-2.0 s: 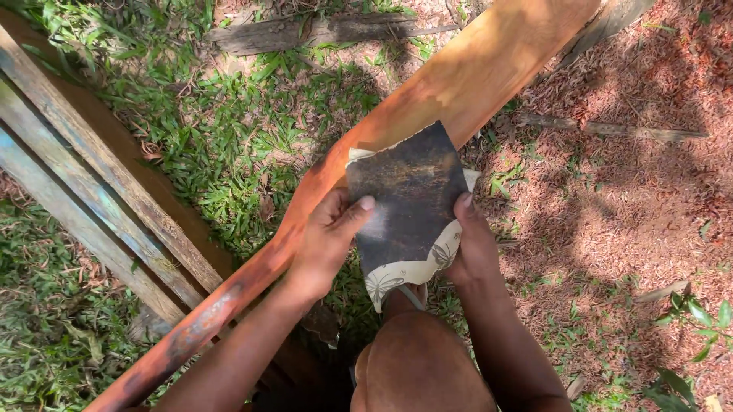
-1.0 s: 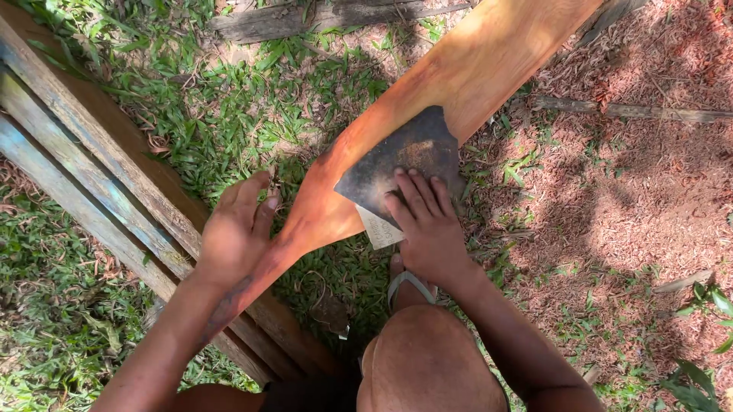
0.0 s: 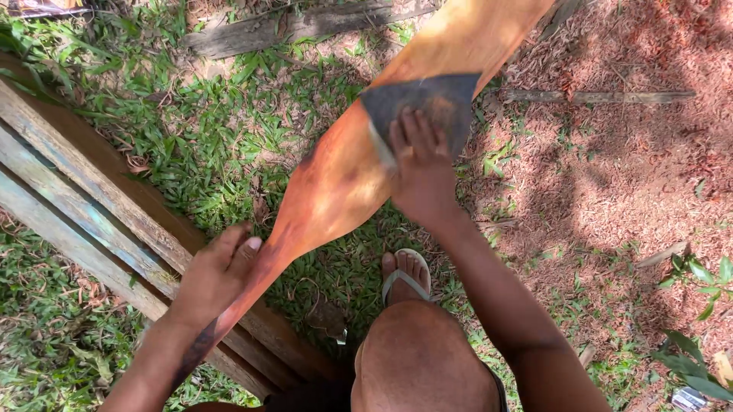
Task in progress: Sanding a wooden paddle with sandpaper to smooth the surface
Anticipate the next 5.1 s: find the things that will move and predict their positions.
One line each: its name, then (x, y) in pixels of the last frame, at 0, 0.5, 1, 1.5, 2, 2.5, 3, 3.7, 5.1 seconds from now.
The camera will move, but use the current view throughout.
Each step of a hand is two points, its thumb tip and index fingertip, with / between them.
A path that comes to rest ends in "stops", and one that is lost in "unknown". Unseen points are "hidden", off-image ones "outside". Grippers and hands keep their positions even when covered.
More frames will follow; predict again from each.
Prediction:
dark sandpaper sheet: (421, 117) (402, 189) (419, 180) (375, 228) (426, 158) (405, 147) (387, 179) (400, 179) (386, 194)
left hand: (261, 243)/(255, 224) (408, 229)/(383, 172) (423, 223)/(401, 154) (382, 269)/(363, 202) (430, 198)/(408, 127) (383, 175)/(348, 121) (342, 181)/(335, 156) (344, 191)/(347, 174) (400, 156)/(370, 116)
right hand: (385, 158)/(396, 115) (476, 205)/(470, 178) (412, 256)/(420, 237) (403, 258)/(409, 242) (403, 258)/(408, 244) (442, 173)/(444, 164) (418, 216)/(419, 200) (445, 200)/(426, 189) (409, 207)/(415, 204)

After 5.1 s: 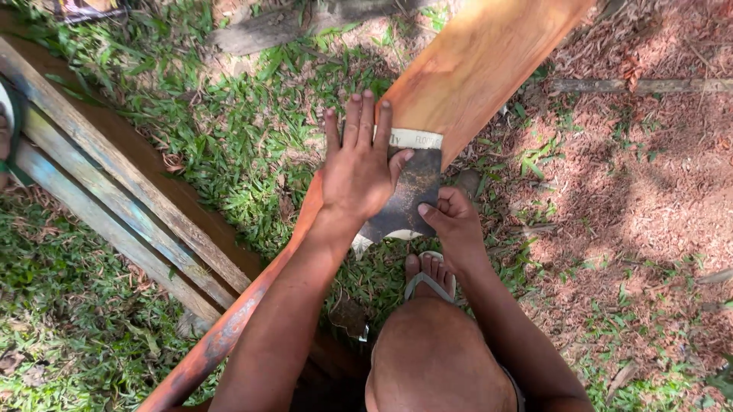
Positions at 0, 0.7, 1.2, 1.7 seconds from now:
dark sandpaper sheet: (395, 185) (442, 142) (365, 238) (483, 103)
left hand: (411, 147)/(383, 101) (455, 104)/(432, 52) (390, 220)/(354, 165) (510, 85)/(483, 23)
right hand: (419, 201)/(426, 198) (461, 165)/(464, 160) (391, 256)/(383, 242) (538, 181)/(537, 178)

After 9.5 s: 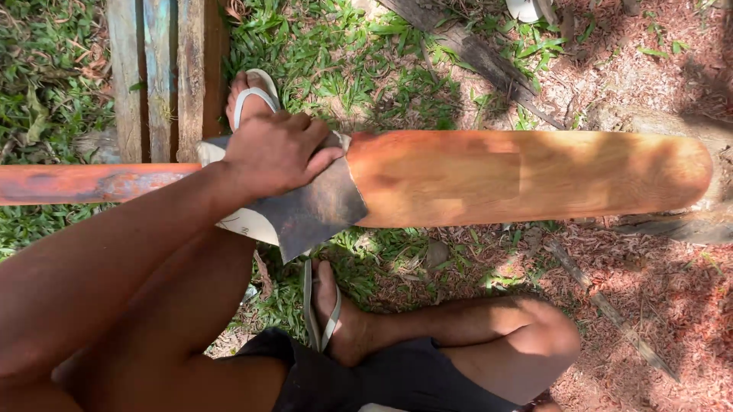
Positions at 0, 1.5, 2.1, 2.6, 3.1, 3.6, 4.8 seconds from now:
dark sandpaper sheet: (293, 192) (351, 196) (296, 194) (502, 167) (282, 186) (496, 154) (344, 176)
left hand: (337, 152)/(313, 135) (396, 157)/(375, 139) (343, 151)/(318, 130) (551, 137)/(543, 123) (336, 144)/(310, 120) (522, 112)/(521, 103) (398, 142)/(376, 123)
right hand: (638, 398)/(640, 383) (514, 221)/(508, 195) (508, 216)/(515, 192) (502, 214)/(501, 193) (506, 213)/(515, 182) (507, 209)/(508, 183) (508, 212)/(515, 185)

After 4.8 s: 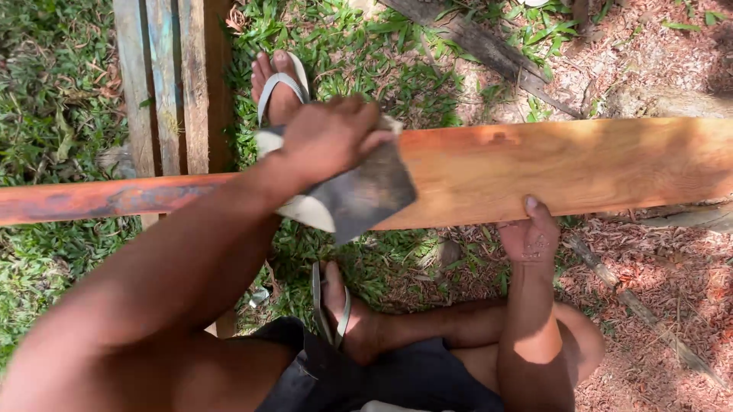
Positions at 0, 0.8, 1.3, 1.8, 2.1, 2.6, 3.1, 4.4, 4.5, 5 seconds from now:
dark sandpaper sheet: (344, 177) (419, 163) (384, 163) (445, 157) (324, 178) (507, 160) (407, 191) (492, 156) (408, 163) (404, 186)
left hand: (397, 139)/(374, 121) (464, 123)/(453, 117) (437, 122)/(410, 109) (496, 118)/(474, 100) (367, 136)/(340, 124) (557, 112)/(539, 92) (446, 147)/(433, 129) (551, 111)/(507, 100) (462, 115)/(421, 103) (464, 140)/(426, 122)
right hand: (527, 203)/(534, 174) (520, 201)/(523, 178) (522, 210)/(531, 183) (522, 205)/(527, 179) (518, 209)/(523, 182) (513, 197)/(506, 181) (520, 226)/(527, 188) (517, 218)/(525, 195) (517, 215)/(526, 192) (523, 219)/(530, 194)

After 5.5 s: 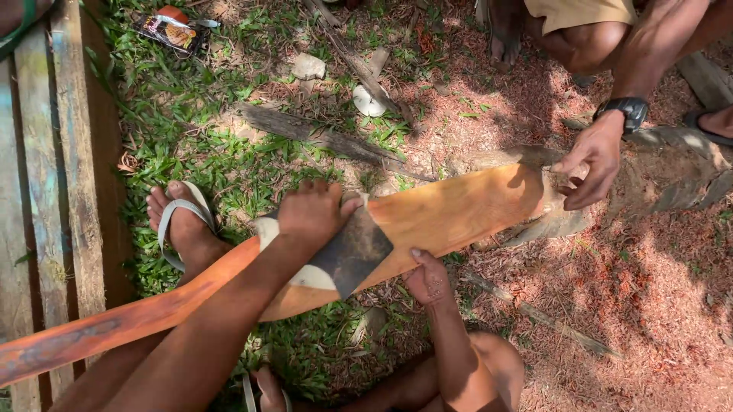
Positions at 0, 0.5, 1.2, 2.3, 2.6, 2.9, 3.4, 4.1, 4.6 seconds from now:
dark sandpaper sheet: (330, 247) (343, 255) (237, 294) (322, 247) (290, 271) (279, 285) (250, 300) (294, 283) (346, 252)
left hand: (357, 204)/(331, 199) (371, 205)/(342, 203) (266, 239)/(243, 241) (337, 209)/(319, 209) (303, 227)/(295, 222) (294, 237)/(274, 234) (272, 248)/(257, 237) (316, 234)/(296, 229) (359, 207)/(339, 204)
right hand: (414, 258)/(412, 240) (416, 268)/(412, 250) (411, 263)/(405, 238) (392, 266)/(384, 231) (399, 268)/(388, 239) (401, 272)/(390, 234) (399, 262)/(383, 233) (412, 263)/(403, 235) (411, 263)/(407, 232)

